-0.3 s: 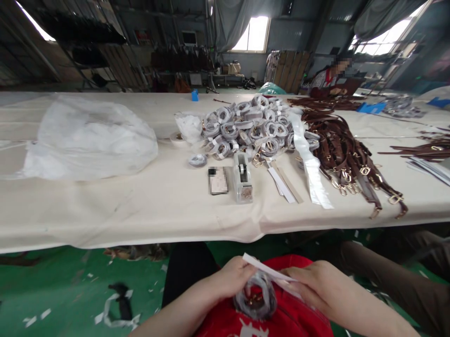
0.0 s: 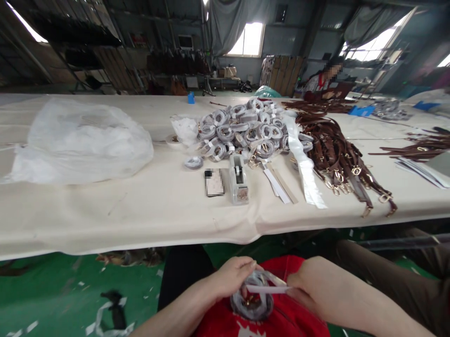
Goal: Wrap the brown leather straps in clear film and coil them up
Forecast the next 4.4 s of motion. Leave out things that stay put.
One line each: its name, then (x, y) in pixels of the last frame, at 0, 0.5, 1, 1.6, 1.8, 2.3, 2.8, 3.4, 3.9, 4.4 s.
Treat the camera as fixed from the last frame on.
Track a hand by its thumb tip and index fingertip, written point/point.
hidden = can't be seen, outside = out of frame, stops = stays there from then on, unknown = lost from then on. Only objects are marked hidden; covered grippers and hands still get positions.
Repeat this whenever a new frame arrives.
coiled strap wrapped in clear film: (252, 298) (251, 299) (250, 299) (266, 302) (260, 298) (259, 295) (258, 296) (256, 299) (241, 297) (237, 297)
white paper strip: (267, 288) (259, 278) (265, 282) (267, 275) (263, 267) (262, 268) (261, 270) (256, 277) (245, 280) (240, 279)
left hand: (259, 262)/(262, 276) (261, 267)/(262, 281) (255, 269)/(254, 288) (261, 282)/(258, 299) (258, 270)/(254, 288) (257, 273)/(254, 272) (255, 277)/(254, 267) (248, 285)/(251, 271) (247, 270)/(250, 273) (240, 269)/(246, 269)
right hand: (291, 288)/(306, 307) (279, 313)/(284, 324) (267, 283)/(271, 290) (260, 265)/(266, 277) (258, 261)/(265, 273) (258, 268)/(260, 278) (259, 270)/(265, 283) (264, 278)/(260, 281) (261, 295)/(238, 275) (252, 281)/(239, 274)

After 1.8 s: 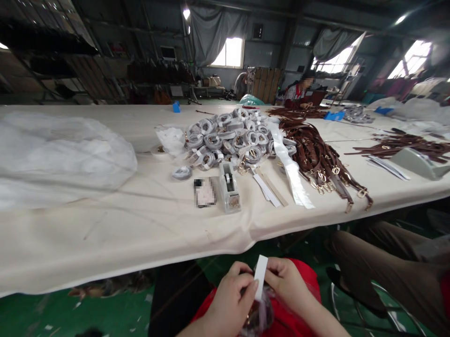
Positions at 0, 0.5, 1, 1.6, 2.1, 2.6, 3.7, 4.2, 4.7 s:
coiled strap wrapped in clear film: (259, 311) (258, 307) (257, 308) (255, 312) (240, 313) (235, 313) hidden hidden (230, 266)
white paper strip: (260, 276) (259, 277) (258, 280) (254, 288) (243, 293) (237, 293) hidden hidden (224, 261)
piece of clear tape: hidden hidden hidden hidden hidden hidden hidden (231, 196) (246, 217)
left hand: (255, 281)/(252, 301) (254, 283)/(251, 284) (252, 289)/(250, 278) (246, 298)/(248, 282) (243, 282)/(247, 285) (237, 283)/(243, 281) unknown
right hand: (254, 270)/(262, 283) (255, 278)/(258, 288) (255, 280)/(263, 293) (261, 288)/(258, 292) (260, 308)/(235, 289) (249, 293)/(236, 287) (247, 216)/(240, 211) (232, 199)/(236, 203) (244, 209)/(248, 215)

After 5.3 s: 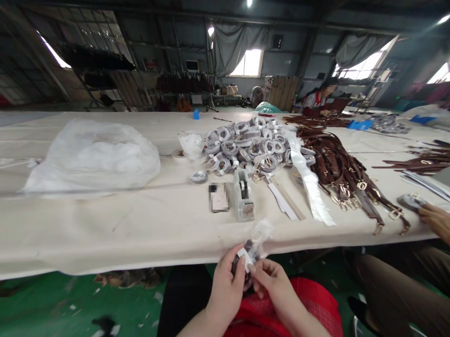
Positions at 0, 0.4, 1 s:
left hand: (241, 257)/(243, 247) (246, 257)/(241, 249) (248, 270)/(244, 251)
right hand: (250, 264)/(256, 278) (246, 273)/(247, 283) (244, 272)/(244, 284)

